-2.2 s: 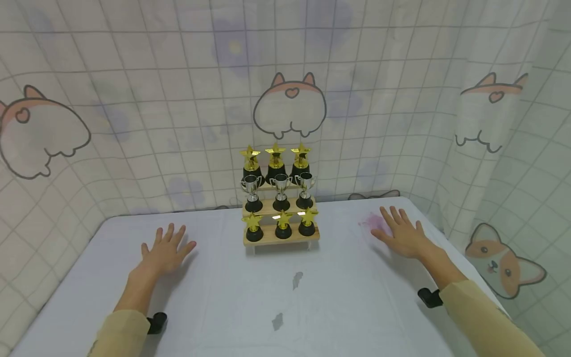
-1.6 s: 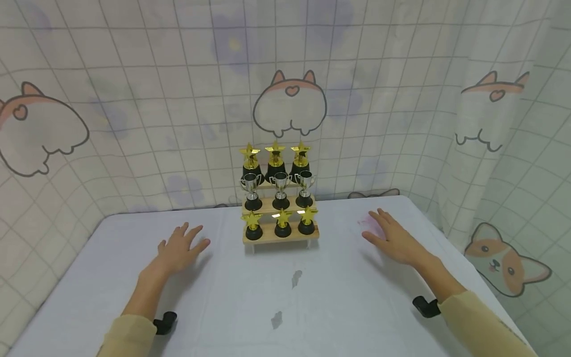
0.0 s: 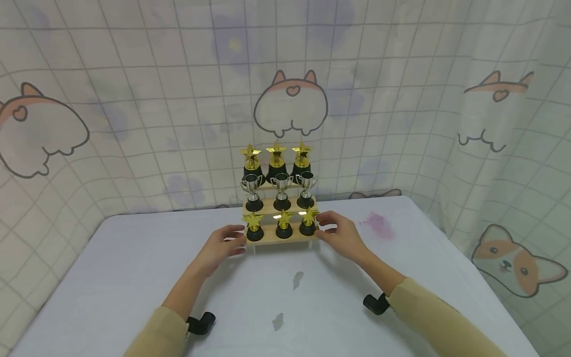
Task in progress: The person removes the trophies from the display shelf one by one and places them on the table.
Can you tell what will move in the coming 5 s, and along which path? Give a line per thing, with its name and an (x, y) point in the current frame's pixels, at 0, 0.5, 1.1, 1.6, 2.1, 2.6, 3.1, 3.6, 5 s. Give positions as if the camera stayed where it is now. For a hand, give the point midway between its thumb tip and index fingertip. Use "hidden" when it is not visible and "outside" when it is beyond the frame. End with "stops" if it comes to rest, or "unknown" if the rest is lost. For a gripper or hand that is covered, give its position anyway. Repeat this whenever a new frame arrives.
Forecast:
small gold star trophy: (308, 222) (307, 222) (307, 223) (307, 223) (304, 225) (294, 238) (287, 250) (279, 259) (260, 262)
right hand: (313, 224) (307, 223) (306, 225) (306, 223) (302, 227) (293, 239) (286, 251) (279, 256) (260, 259)

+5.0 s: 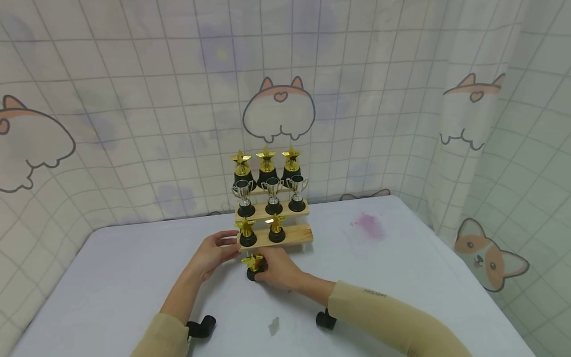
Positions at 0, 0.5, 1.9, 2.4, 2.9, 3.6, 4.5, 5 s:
small gold star trophy: (276, 228) (276, 228) (276, 229) (278, 232) (280, 251) (278, 262) stops
right hand: (254, 264) (270, 259) (277, 230) (277, 230) (279, 250) (277, 260) (277, 260) (288, 246)

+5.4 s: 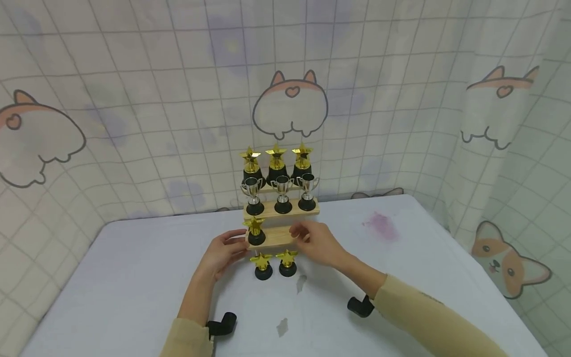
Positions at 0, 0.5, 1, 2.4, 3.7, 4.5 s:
small gold star trophy: (255, 231) (255, 231) (255, 231) (269, 227) (304, 230) (314, 249)
right hand: (292, 235) (265, 227) (256, 227) (269, 223) (301, 230) (311, 247)

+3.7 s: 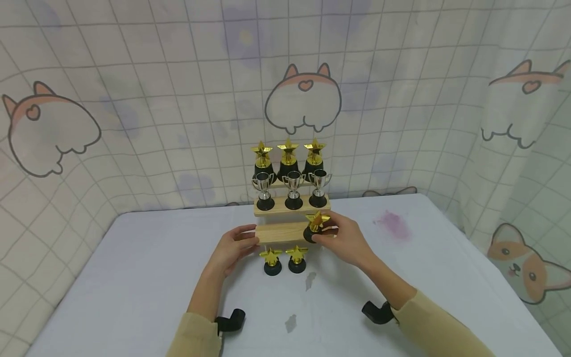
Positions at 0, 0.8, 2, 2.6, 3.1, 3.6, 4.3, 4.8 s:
small gold star trophy: (315, 227) (325, 247) (324, 261) stops
right hand: (312, 227) (322, 245) (320, 256) (324, 251) (343, 225) (325, 204) (318, 192) (316, 194)

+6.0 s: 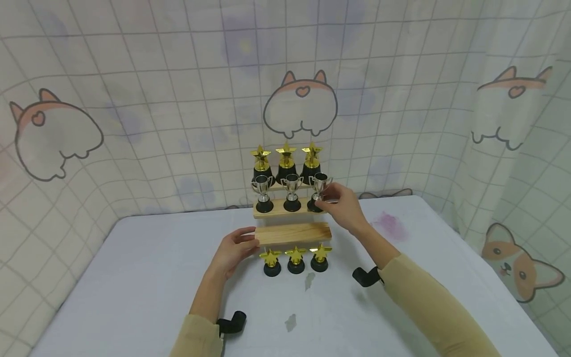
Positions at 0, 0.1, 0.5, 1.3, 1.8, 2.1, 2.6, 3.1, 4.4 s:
silver cup trophy: (318, 192) (318, 194) (315, 206) (299, 231) (295, 239) (292, 246) (281, 262) (275, 274) (272, 278)
right hand: (316, 198) (315, 200) (312, 210) (298, 233) (294, 243) (291, 250) (280, 265) (275, 274) (273, 280)

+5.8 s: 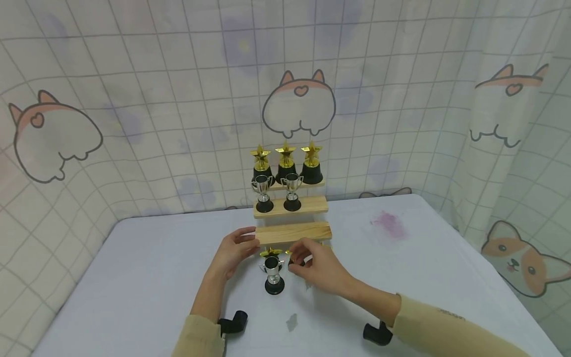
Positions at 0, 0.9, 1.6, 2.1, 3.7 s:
right hand: (289, 257) (300, 203) (294, 196) (290, 197) (296, 201)

